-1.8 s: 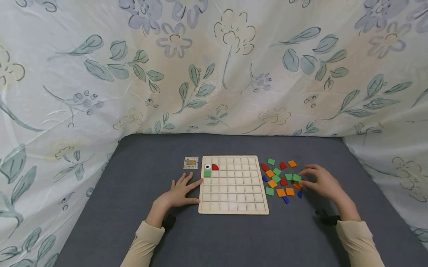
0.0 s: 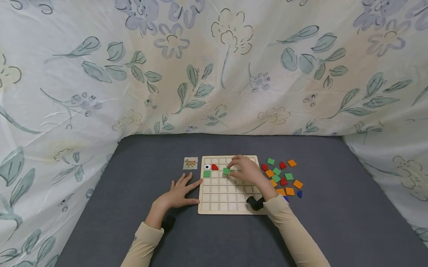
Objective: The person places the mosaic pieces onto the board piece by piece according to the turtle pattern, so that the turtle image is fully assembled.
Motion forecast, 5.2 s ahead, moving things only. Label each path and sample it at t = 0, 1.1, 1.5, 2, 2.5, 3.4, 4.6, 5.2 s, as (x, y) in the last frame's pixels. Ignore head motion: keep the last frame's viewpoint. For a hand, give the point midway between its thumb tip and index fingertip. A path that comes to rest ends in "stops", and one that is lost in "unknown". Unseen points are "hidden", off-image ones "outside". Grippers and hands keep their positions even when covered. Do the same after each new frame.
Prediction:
green square tile: (226, 171) (215, 173) stops
right hand: (229, 173) (217, 175) (217, 174) (221, 172) (234, 168) (268, 166) (292, 177) (293, 177)

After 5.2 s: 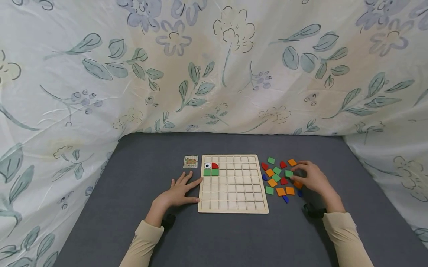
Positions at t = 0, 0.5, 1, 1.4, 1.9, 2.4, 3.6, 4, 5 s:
green square tile: (289, 174) (276, 170) (257, 169) (243, 171) (227, 173) (217, 178) stops
right hand: (293, 176) (281, 172) (261, 171) (246, 173) (230, 175) (220, 180) (217, 181) (218, 181) (230, 176)

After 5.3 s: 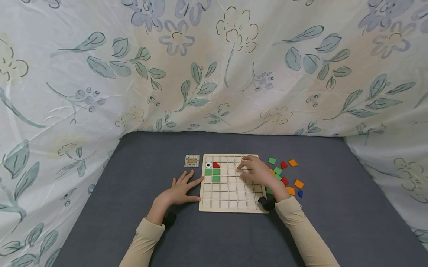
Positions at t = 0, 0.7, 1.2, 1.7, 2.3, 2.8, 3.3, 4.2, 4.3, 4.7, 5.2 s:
red quarter-circle tile: (284, 165) (284, 165) (284, 165) (284, 165) (285, 164) (276, 161) (261, 160) (235, 164) (233, 165) (226, 169) (225, 172)
right hand: (241, 173) (269, 165) (283, 164) (288, 165) (289, 165) (281, 163) (265, 162) (238, 166) (236, 166) (229, 171) (228, 173)

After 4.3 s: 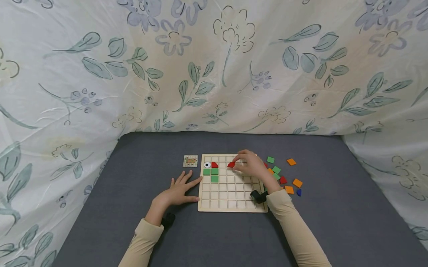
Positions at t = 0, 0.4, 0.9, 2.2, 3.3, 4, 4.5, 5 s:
red quarter-circle tile: (231, 165) (224, 169) (224, 172) stops
green square tile: (270, 159) (270, 159) (270, 159) (270, 159) (270, 159) (271, 159) (269, 159) (257, 160)
right hand: (235, 166) (227, 170) (226, 172) (229, 170) (265, 160) (275, 161) (273, 160) (261, 161)

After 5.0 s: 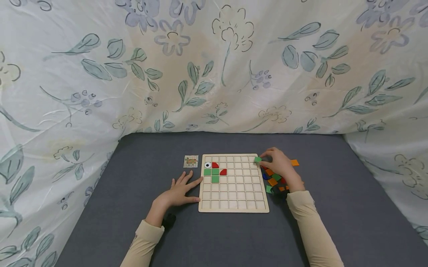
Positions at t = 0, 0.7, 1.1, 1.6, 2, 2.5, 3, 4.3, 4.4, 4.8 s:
green square tile: (257, 160) (240, 167) (235, 170) (231, 172) stops
right hand: (262, 161) (243, 168) (237, 171) (234, 173) (233, 173) (238, 172) (255, 168) (295, 163) (297, 163) (299, 164)

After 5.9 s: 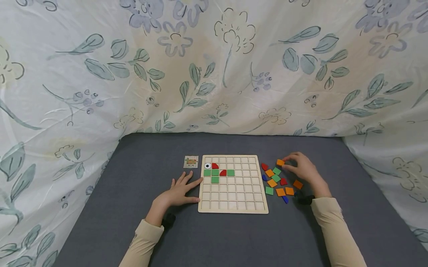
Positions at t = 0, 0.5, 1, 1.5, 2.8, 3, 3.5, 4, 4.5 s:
orange square tile: (280, 162) (266, 164) (254, 168) (242, 170) (224, 179) stops
right hand: (285, 165) (271, 165) (258, 168) (245, 172) (226, 181) (225, 181) (228, 181) (236, 181) (252, 180)

